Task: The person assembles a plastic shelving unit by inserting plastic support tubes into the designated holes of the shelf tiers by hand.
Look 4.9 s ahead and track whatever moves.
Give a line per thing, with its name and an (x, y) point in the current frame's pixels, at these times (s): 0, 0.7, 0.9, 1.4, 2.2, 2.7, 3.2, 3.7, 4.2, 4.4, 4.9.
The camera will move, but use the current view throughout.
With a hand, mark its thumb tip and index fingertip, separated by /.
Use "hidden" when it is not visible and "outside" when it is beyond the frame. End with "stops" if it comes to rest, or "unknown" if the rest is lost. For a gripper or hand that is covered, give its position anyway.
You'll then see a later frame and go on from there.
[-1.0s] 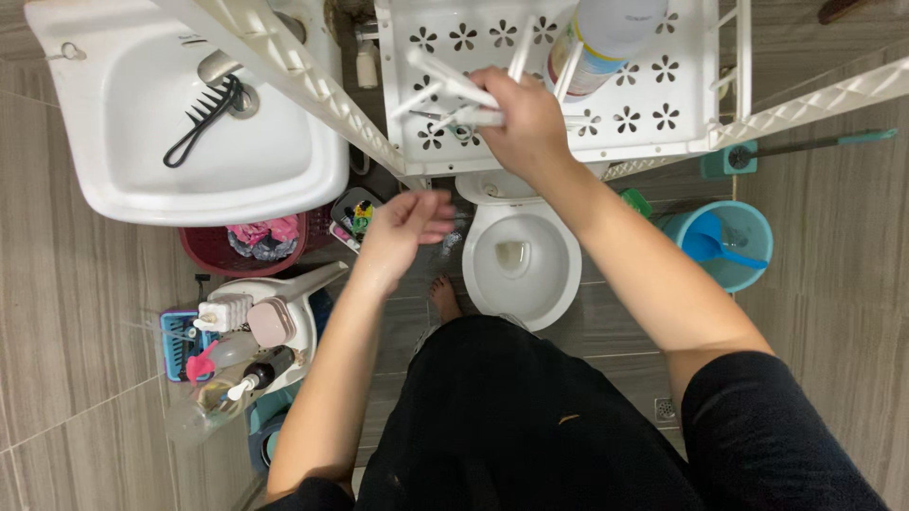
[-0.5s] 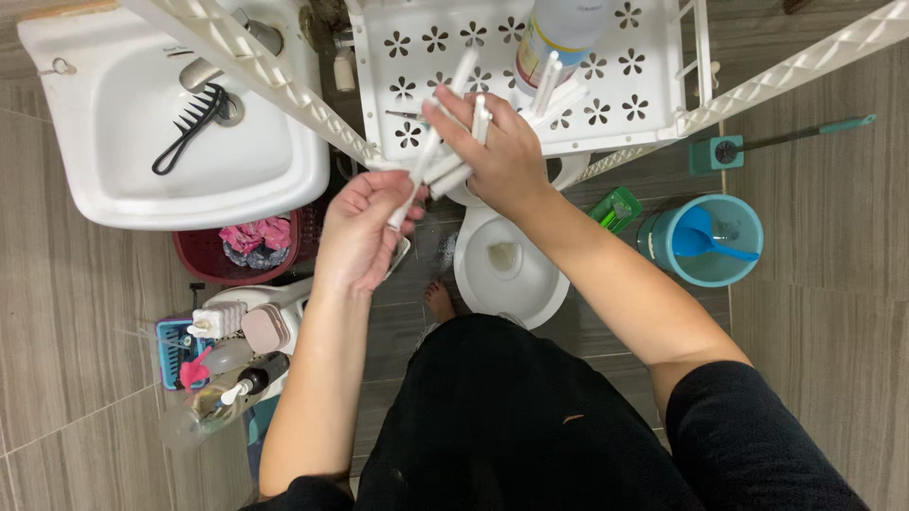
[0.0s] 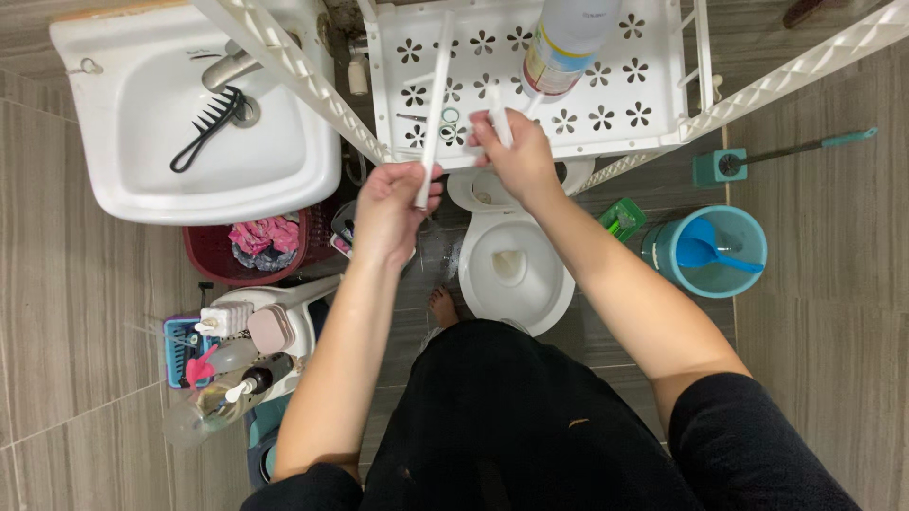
white plastic rail with pegs: (435, 111) (402, 63) (400, 72) (399, 76) (388, 82) (390, 83) (388, 82) (384, 87) (401, 107) stops
white plastic rail with pegs: (498, 116) (438, 102) (437, 105) (436, 104) (425, 116) (425, 117) (425, 113) (423, 112) (491, 128) (522, 135) (548, 131)
white plastic rail with pegs: (504, 125) (448, 104) (448, 106) (445, 105) (433, 118) (434, 119) (433, 116) (432, 115) (501, 129) (543, 129) (611, 159)
left hand: (416, 168)/(418, 169) (382, 167)/(358, 141) (385, 165)/(369, 136) (382, 160)/(374, 137) (393, 162)/(380, 142) (393, 160)/(379, 139) (390, 162)/(379, 138) (389, 163)/(373, 140) (480, 190)/(464, 169) (513, 197)/(503, 179) (548, 201)/(533, 191)
right hand: (476, 122)/(470, 114) (401, 69)/(404, 74) (398, 78)/(405, 80) (398, 77)/(404, 80) (382, 83)/(390, 85) (386, 83)/(394, 87) (385, 82)/(390, 84) (380, 83)/(397, 87) (497, 98)/(472, 93) (535, 117)/(514, 98) (610, 165)/(626, 115)

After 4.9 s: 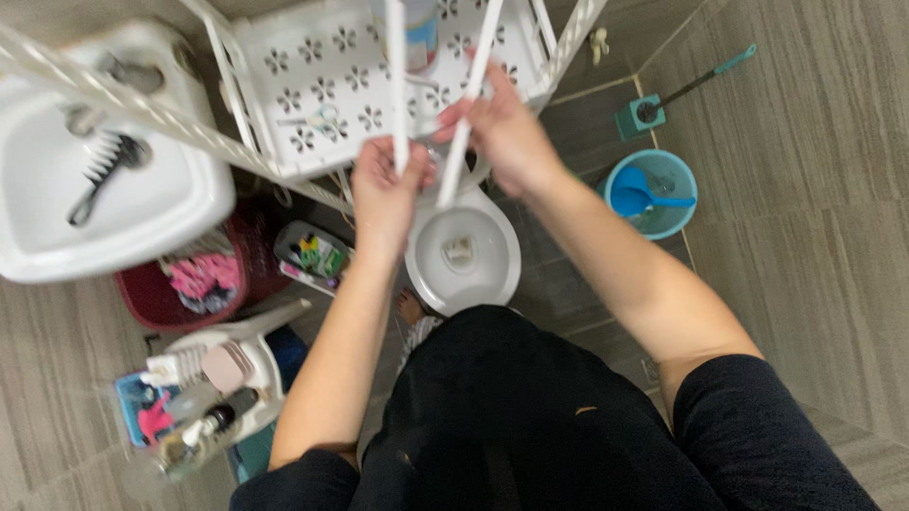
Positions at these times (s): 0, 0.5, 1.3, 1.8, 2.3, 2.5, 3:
white plastic rail with pegs: (398, 85) (381, 94) (146, 86) (167, 181) (405, 250) (439, 233) (300, 210)
white plastic rail with pegs: (470, 99) (553, 90) (508, 83) (451, 74) (479, 26) outside outside
left hand: (422, 150)/(408, 146) (395, 163)/(391, 153) (234, 141)/(226, 147) (295, 160)/(271, 86) (403, 159)/(400, 129) (424, 171)/(439, 134) (321, 120)/(315, 92)
right hand: (466, 103)/(471, 57) (548, 76)/(523, 53) unknown

